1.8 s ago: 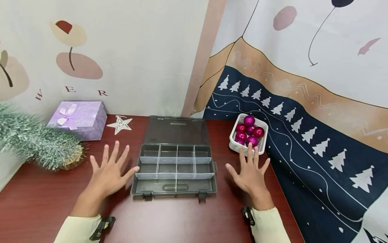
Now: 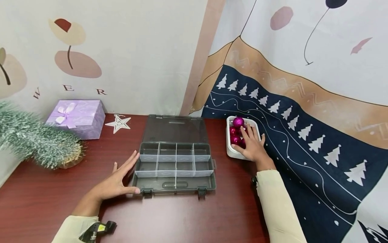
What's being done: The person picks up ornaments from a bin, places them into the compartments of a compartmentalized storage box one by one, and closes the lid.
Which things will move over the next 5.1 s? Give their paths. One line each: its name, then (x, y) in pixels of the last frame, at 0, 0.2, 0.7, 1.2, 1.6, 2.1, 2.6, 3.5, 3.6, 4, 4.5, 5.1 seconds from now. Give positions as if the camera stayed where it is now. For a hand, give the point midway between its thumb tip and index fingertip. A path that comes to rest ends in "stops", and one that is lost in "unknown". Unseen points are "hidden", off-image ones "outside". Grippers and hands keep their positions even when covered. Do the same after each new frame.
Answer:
magenta ball ornament: (238, 122) (238, 122) (238, 122) (236, 124) (236, 124) (237, 124) (236, 125) (213, 127) (207, 128) (192, 127) (177, 126) (158, 134)
right hand: (232, 135) (232, 137) (232, 132) (235, 121) (232, 121) (233, 122) (234, 123) (210, 127) (205, 127) (190, 126) (174, 125) (153, 133)

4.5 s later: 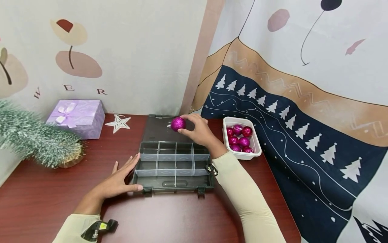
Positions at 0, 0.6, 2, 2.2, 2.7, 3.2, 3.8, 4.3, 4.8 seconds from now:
magenta ball ornament: (178, 124) (159, 133) (149, 149) stops
right hand: (174, 124) (153, 133) (143, 147) (143, 146) (152, 140) (172, 133) (206, 130) (226, 132) (233, 140)

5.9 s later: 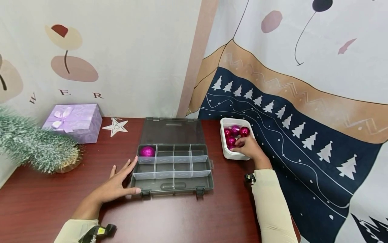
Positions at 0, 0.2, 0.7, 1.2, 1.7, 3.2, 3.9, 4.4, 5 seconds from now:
magenta ball ornament: (239, 142) (239, 142) (233, 140) (233, 135) (226, 134) (172, 140) (167, 148) (165, 151) (165, 152)
right hand: (229, 148) (229, 148) (232, 138) (229, 133) (221, 132) (168, 139) (163, 146) (161, 150) (166, 146)

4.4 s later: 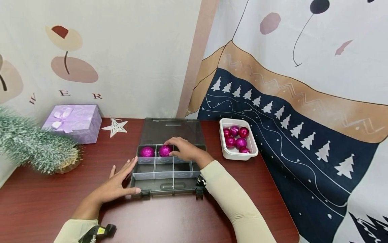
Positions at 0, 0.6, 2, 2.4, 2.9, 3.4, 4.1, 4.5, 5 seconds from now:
right hand: (160, 150) (166, 146) (224, 134) (233, 135) (232, 140) (232, 141) (233, 141) (233, 141) (235, 139)

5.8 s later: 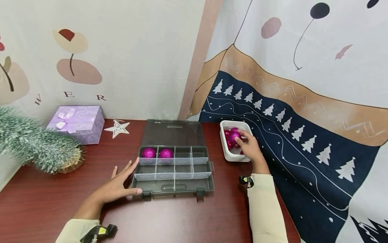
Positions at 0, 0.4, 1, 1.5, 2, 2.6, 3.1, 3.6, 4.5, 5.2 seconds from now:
magenta ball ornament: (235, 136) (231, 135) (218, 134) (199, 139) (189, 145) (185, 150) (184, 153) stops
right hand: (232, 134) (228, 132) (214, 132) (194, 138) (184, 144) (180, 150) (179, 152) (181, 150) (210, 136) (228, 129)

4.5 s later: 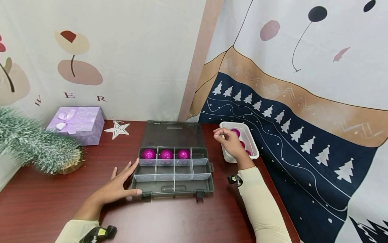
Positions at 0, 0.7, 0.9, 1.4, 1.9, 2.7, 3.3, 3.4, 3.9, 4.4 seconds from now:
magenta ball ornament: (236, 132) (236, 132) (234, 134) (234, 134) (235, 133) (236, 133) (237, 130) (237, 130) (232, 129) (220, 138)
right hand: (209, 137) (227, 131) (229, 129) (231, 129) (230, 131) (231, 133) (233, 129) (233, 128) (228, 129) (216, 137)

